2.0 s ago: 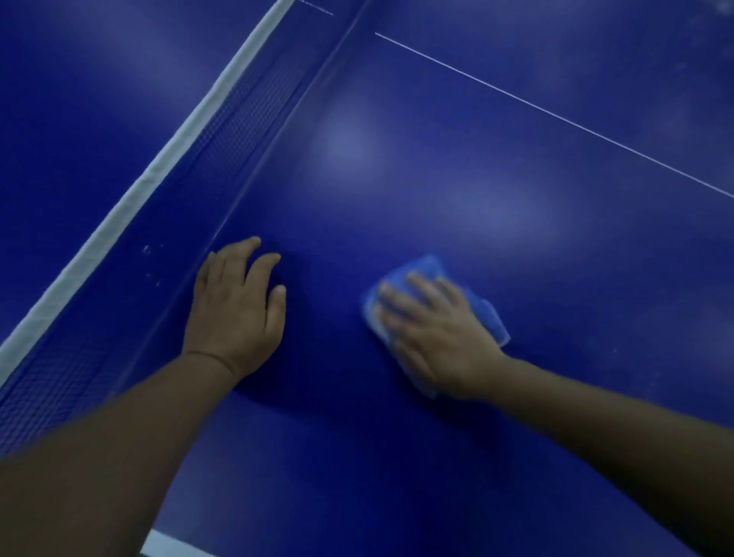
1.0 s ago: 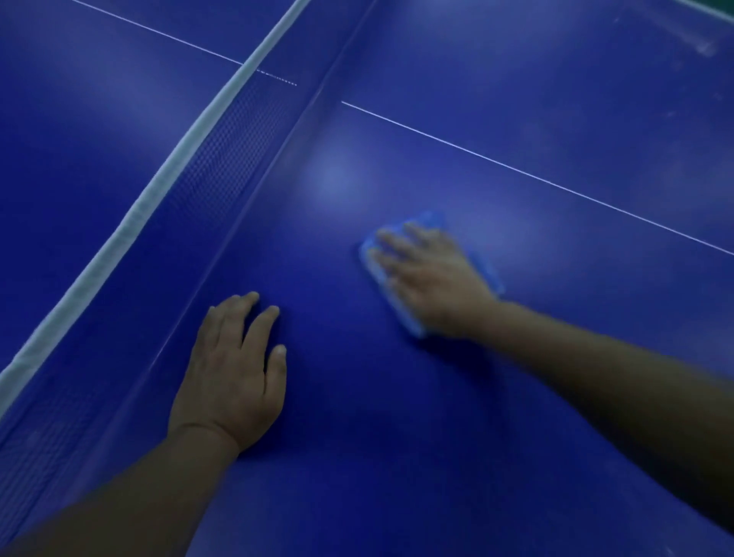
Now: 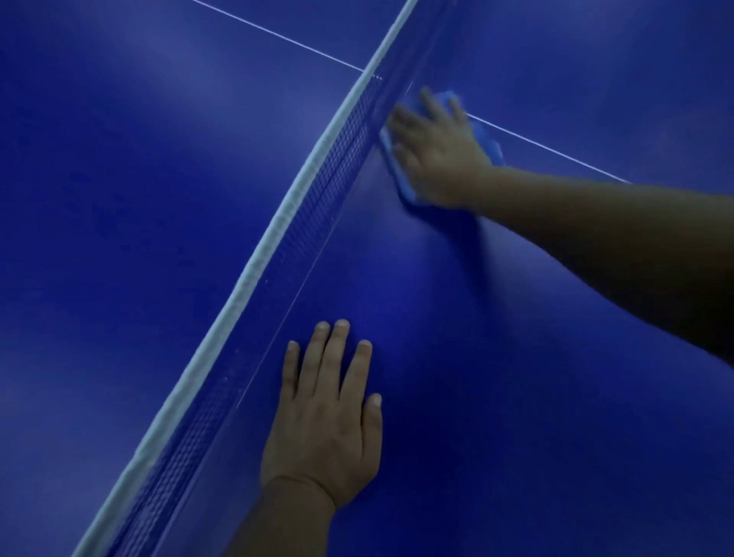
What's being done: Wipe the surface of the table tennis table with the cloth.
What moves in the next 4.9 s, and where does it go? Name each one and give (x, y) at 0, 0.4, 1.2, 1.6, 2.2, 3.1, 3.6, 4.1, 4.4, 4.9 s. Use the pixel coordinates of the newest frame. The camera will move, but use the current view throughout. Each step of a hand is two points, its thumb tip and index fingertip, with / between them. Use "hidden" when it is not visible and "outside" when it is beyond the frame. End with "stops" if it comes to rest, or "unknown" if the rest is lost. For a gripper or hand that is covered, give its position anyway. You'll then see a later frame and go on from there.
blue cleaning cloth: (438, 148) (435, 163) (456, 206) (644, 246) (559, 248) (634, 348) (717, 352) outside outside outside
left hand: (369, 393)/(356, 347) (370, 394)/(356, 350) (369, 392)/(353, 345) (374, 391)/(357, 344) (380, 395)/(355, 347) (381, 393)/(366, 341) (383, 394)/(368, 342) (396, 406)/(372, 339) outside/(420, 513) outside
right hand: (398, 147)/(393, 126) (395, 162)/(391, 139) (421, 199)/(425, 160) (621, 222)/(649, 192) (522, 235)/(524, 199) (594, 350)/(573, 319) (675, 343)/(660, 318) outside/(587, 551) (689, 433)/(692, 387) outside

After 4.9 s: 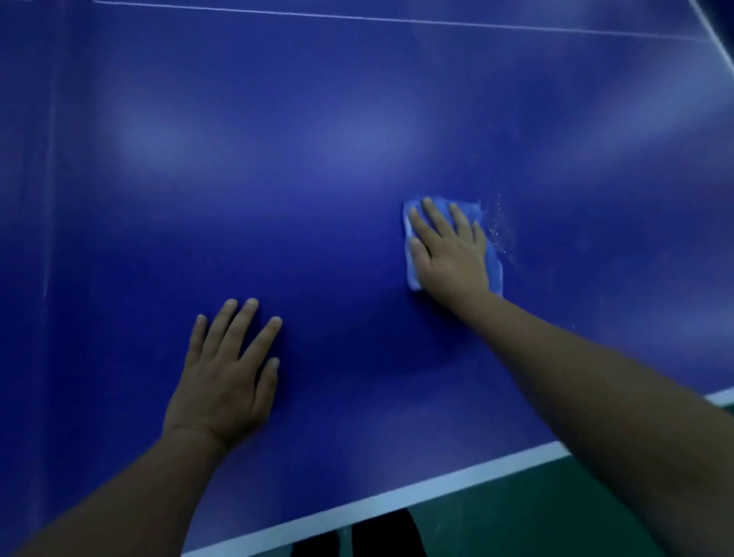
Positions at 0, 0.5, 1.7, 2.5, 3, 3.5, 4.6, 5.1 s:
blue cleaning cloth: (450, 249) (502, 365) (484, 393) (482, 278) (451, 152) (424, 75) (432, 62) (466, 57)
left hand: (274, 359)/(270, 322) (273, 358)/(269, 319) (277, 363)/(276, 320) (289, 352)/(274, 326) (368, 169)/(330, 153) (363, 174)/(334, 161) stops
right hand: (412, 236)/(412, 207) (477, 330)/(496, 304) (443, 389)/(437, 354) (459, 296)/(435, 277) (433, 164)/(408, 156) (396, 80)/(380, 61) (408, 59)/(398, 37) (438, 55)/(427, 37)

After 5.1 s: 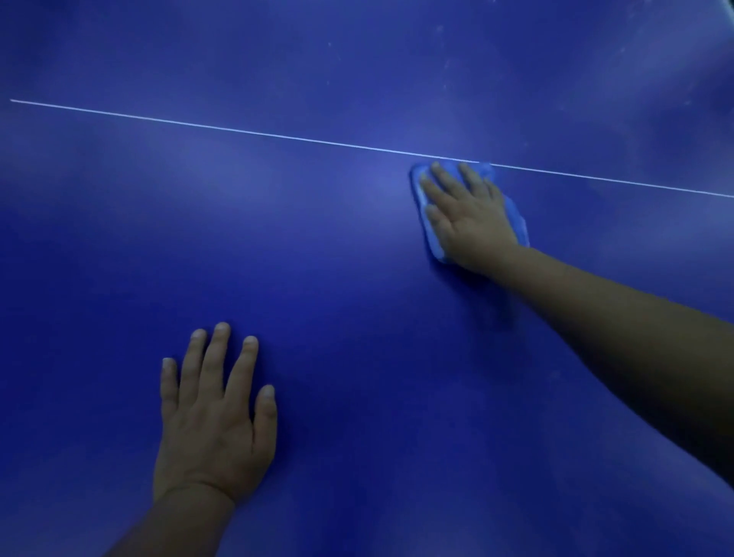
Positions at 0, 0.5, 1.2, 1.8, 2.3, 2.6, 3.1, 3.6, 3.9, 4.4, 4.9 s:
blue cleaning cloth: (467, 214) (536, 201) (448, 270) (503, 288) (539, 343) (544, 504) (529, 548) outside outside outside outside
left hand: (265, 388)/(244, 344) (264, 387)/(243, 344) (264, 386)/(241, 344) (268, 387)/(244, 340) (271, 393)/(243, 340) (270, 408)/(245, 343) outside outside outside outside outside
right hand: (428, 207)/(421, 178) (505, 192)/(505, 168) (419, 280)/(401, 256) (465, 293)/(451, 262) (499, 337)/(479, 301) (496, 509)/(472, 456) (475, 536)/(468, 477) outside/(530, 526) outside outside outside

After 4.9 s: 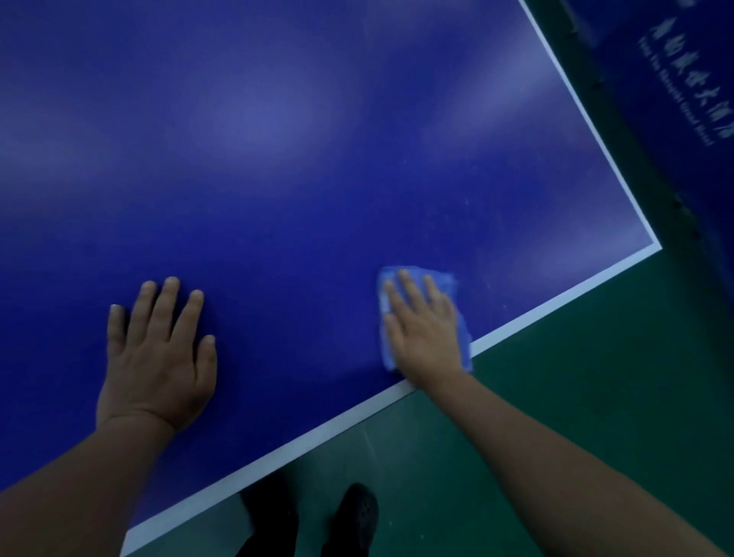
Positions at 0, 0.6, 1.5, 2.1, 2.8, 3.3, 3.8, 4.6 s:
blue cleaning cloth: (423, 320) (362, 223) (562, 274) (482, 252) (463, 179) (501, 221) (503, 207) (371, 169)
left hand: (207, 336)/(191, 295) (234, 333)/(205, 296) (379, 332)/(352, 303) (378, 335)/(352, 305) (386, 324)/(349, 308) (380, 333)/(348, 306) (375, 335)/(349, 304) (317, 164)/(281, 140)
right hand: (389, 314)/(390, 282) (327, 216)/(328, 187) (547, 254)/(557, 238) (457, 244)/(454, 220) (446, 163)/(447, 139) (473, 222)/(465, 198) (483, 192)/(487, 171) (343, 176)/(325, 157)

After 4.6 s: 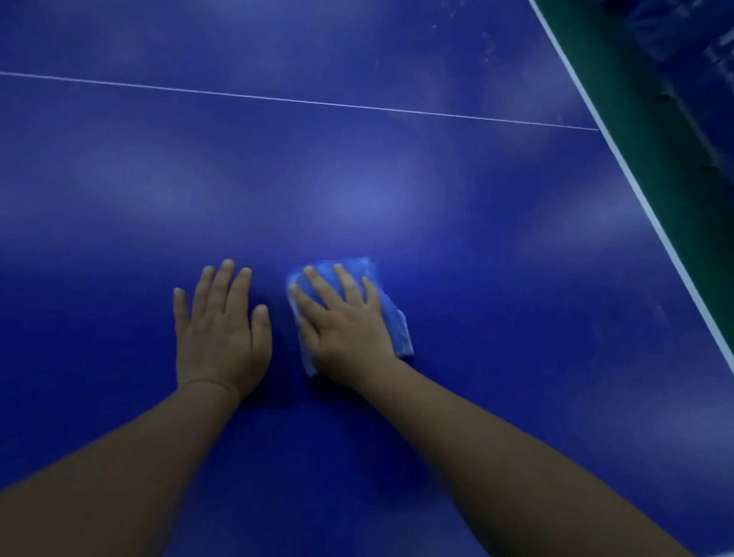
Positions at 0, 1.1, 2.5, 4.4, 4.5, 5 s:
blue cleaning cloth: (345, 315) (424, 254) (394, 183) (511, 236) (515, 267) (536, 394)
left hand: (261, 307)/(242, 269) (267, 301)/(254, 272) (269, 289)/(253, 272) (268, 303)/(254, 275) (270, 301)/(254, 273) (314, 350)/(294, 307)
right hand: (301, 320)/(297, 290) (394, 251)/(387, 233) (364, 174)/(364, 155) (482, 229)/(478, 212) (480, 273)/(473, 254) (497, 386)/(490, 354)

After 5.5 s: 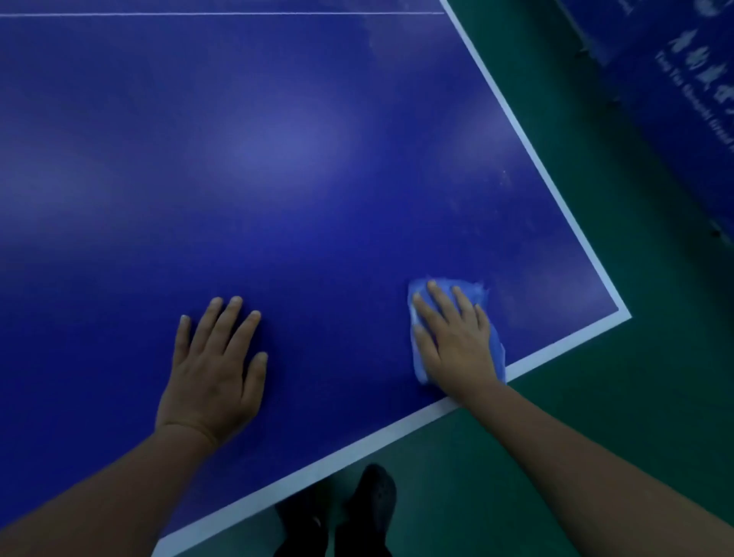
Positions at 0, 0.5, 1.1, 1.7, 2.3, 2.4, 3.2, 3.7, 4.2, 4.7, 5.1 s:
blue cleaning cloth: (454, 332) (472, 346) (446, 332) (552, 263) (566, 232) (577, 252) (490, 291) (540, 182) (535, 176) (556, 208) (602, 291)
left hand: (260, 355)/(250, 316) (261, 352)/(251, 316) (261, 353)/(255, 315) (433, 352)/(391, 325) (430, 352)/(393, 327) (430, 353)/(393, 327) (427, 350)/(393, 328) (427, 352)/(392, 330) (431, 347)/(392, 328) (427, 352)/(390, 330) (425, 352)/(388, 328)
right hand: (417, 324)/(415, 298) (439, 341)/(435, 308) (411, 325)/(413, 290) (527, 257)/(518, 234) (543, 229)/(537, 207) (552, 249)/(544, 227) (463, 301)/(444, 273) (526, 171)/(523, 151) (514, 172)/(508, 153) (534, 200)/(528, 180) (597, 292)/(587, 273)

